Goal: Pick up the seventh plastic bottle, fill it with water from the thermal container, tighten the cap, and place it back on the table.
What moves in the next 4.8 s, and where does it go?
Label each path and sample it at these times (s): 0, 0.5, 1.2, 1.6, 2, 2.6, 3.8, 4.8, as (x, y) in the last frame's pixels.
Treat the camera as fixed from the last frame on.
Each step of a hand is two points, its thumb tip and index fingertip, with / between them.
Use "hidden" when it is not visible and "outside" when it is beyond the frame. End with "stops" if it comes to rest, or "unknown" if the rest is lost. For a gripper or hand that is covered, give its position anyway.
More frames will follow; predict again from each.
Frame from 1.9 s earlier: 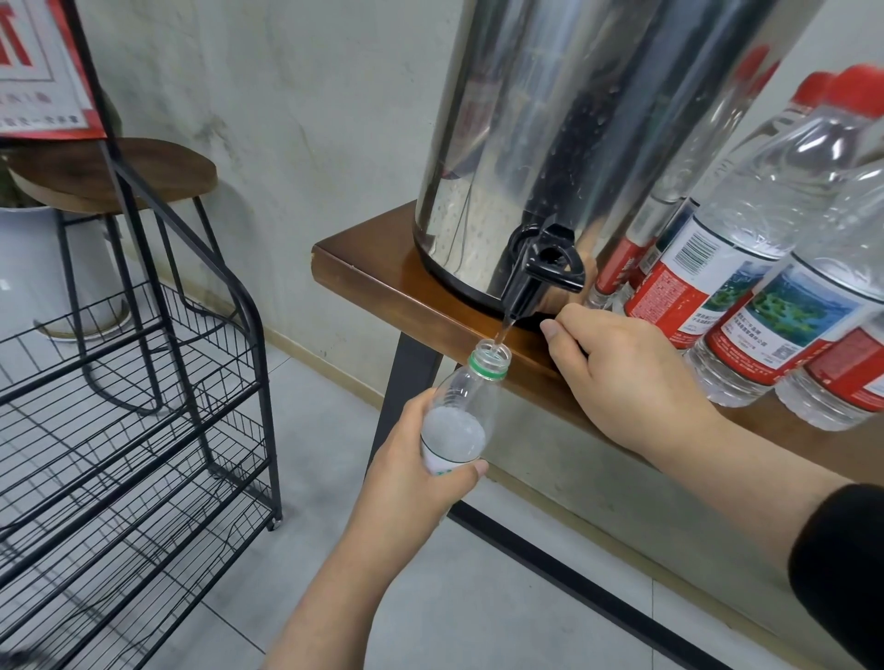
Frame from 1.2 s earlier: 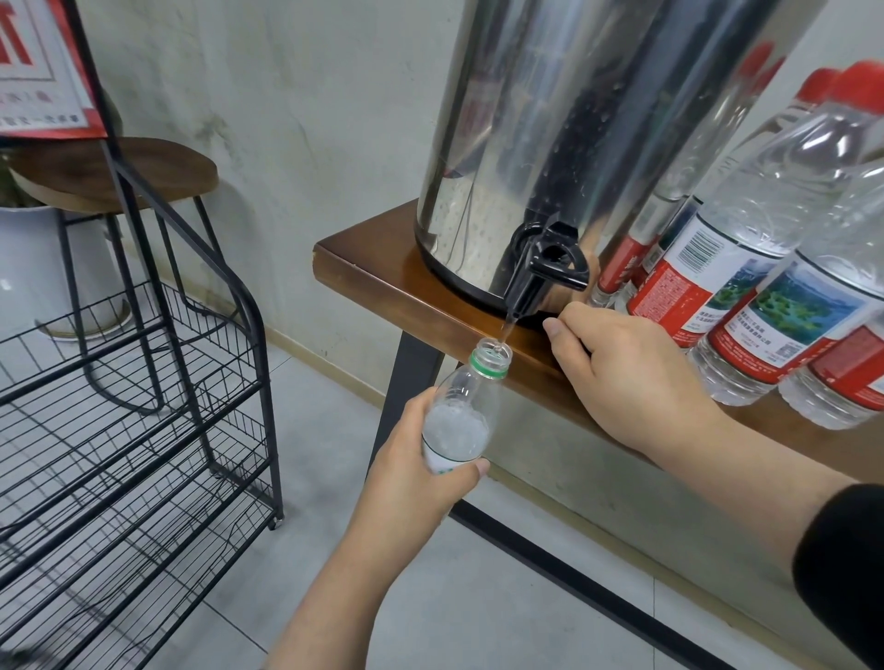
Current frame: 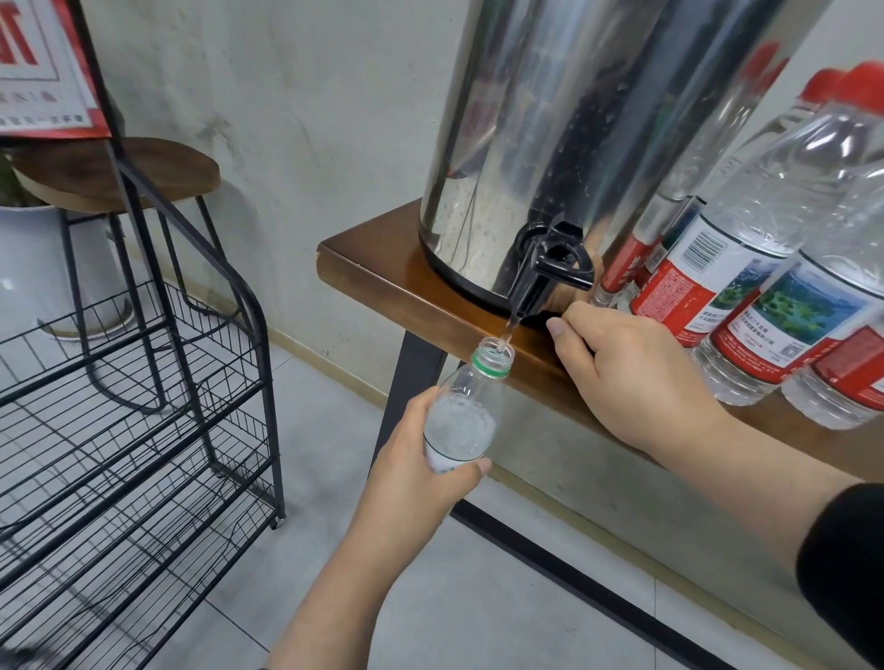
right hand: (554, 323)/(569, 357) (554, 321)/(567, 355) (555, 322)/(566, 355) (556, 322)/(567, 355) (555, 322)/(565, 356) (553, 323)/(565, 355) (556, 321)/(571, 357) (556, 260)/(533, 216)

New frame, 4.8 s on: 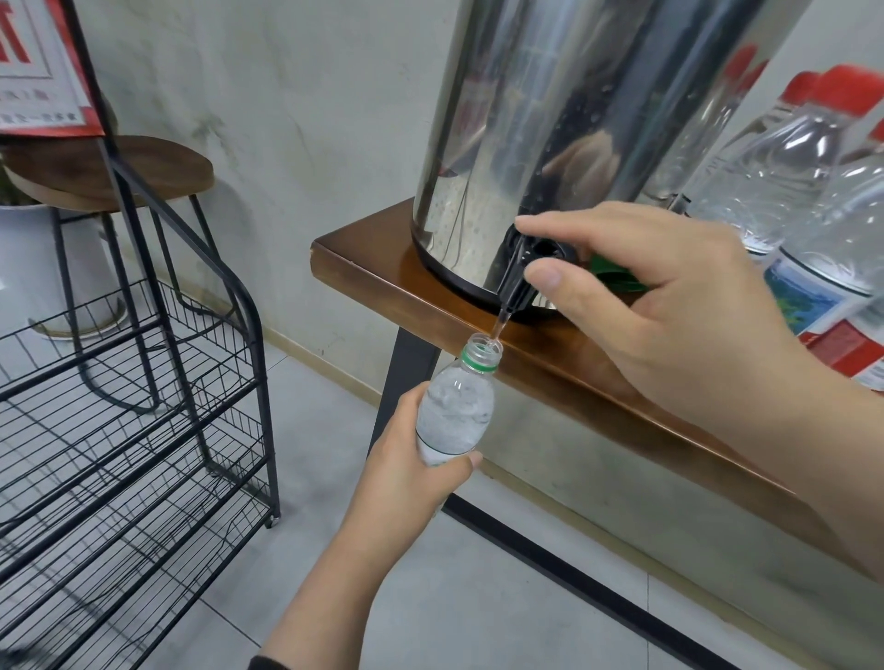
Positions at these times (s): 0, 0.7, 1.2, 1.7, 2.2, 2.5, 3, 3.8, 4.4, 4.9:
clear plastic bottle with green neck ring and green-white label: (453, 416) (454, 415) (455, 414) (454, 413) (456, 413) (456, 413) (482, 478) hidden hidden outside
green bottle cap: (612, 273) (607, 276) (603, 276) (594, 280) (621, 277) (637, 275) (632, 367) outside hidden outside
black tap lever of the thermal container: (550, 253) (550, 258) (549, 260) (547, 258) (569, 190) (577, 187) stops
left hand: (476, 457)/(451, 390) (475, 456)/(452, 390) (477, 456)/(450, 389) (478, 455)/(449, 387) (478, 454)/(449, 385) (478, 454)/(451, 385) (503, 526)/(492, 440) outside unknown
right hand: (541, 255)/(520, 213) (531, 270)/(526, 220) (528, 266)/(527, 215) (535, 261)/(533, 205) (568, 146)/(579, 226) (656, 192)/(587, 225) (607, 376)/(591, 352) unknown

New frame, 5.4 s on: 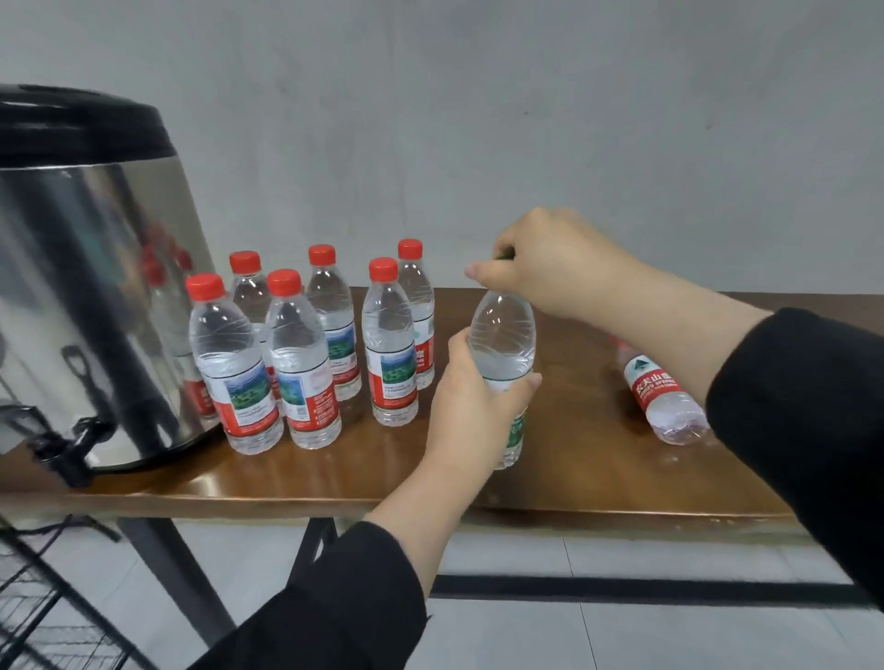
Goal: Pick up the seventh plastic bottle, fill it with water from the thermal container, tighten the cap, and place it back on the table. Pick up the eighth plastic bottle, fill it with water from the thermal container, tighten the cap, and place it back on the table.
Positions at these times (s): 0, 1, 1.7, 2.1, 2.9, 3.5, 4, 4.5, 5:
clear plastic bottle with green neck ring and green-white label: (501, 365) (478, 310) (496, 334) (496, 334) (496, 334) (496, 334) (496, 334) (496, 334) hidden
clear plastic bottle with red neck ring and red-white label: (660, 395) (638, 391) (418, 465) outside (71, 611) (76, 573) (80, 572) (92, 576) (106, 579)
red bottle cap: hidden (611, 335) (480, 341) hidden hidden (31, 420) hidden hidden hidden
black tap lever of the thermal container: (25, 423) (25, 423) (25, 423) (25, 423) (25, 423) (30, 413) (49, 465) (94, 440) (94, 440)
left hand: (537, 374)/(485, 327) (502, 344)/(452, 304) (449, 486)/(437, 386) outside/(104, 527) (133, 624)/(90, 572) (144, 585)/(96, 535) (149, 582)/(100, 534) (158, 586)/(112, 537) (164, 594)/(121, 545)
right hand: (466, 265)/(510, 288) (608, 374)/(637, 356) (468, 302)/(476, 346) (79, 416)/(180, 451) (11, 409)/(43, 398) outside/(54, 427) (28, 486)/(17, 445) (137, 440)/(141, 474) (160, 428)/(162, 465)

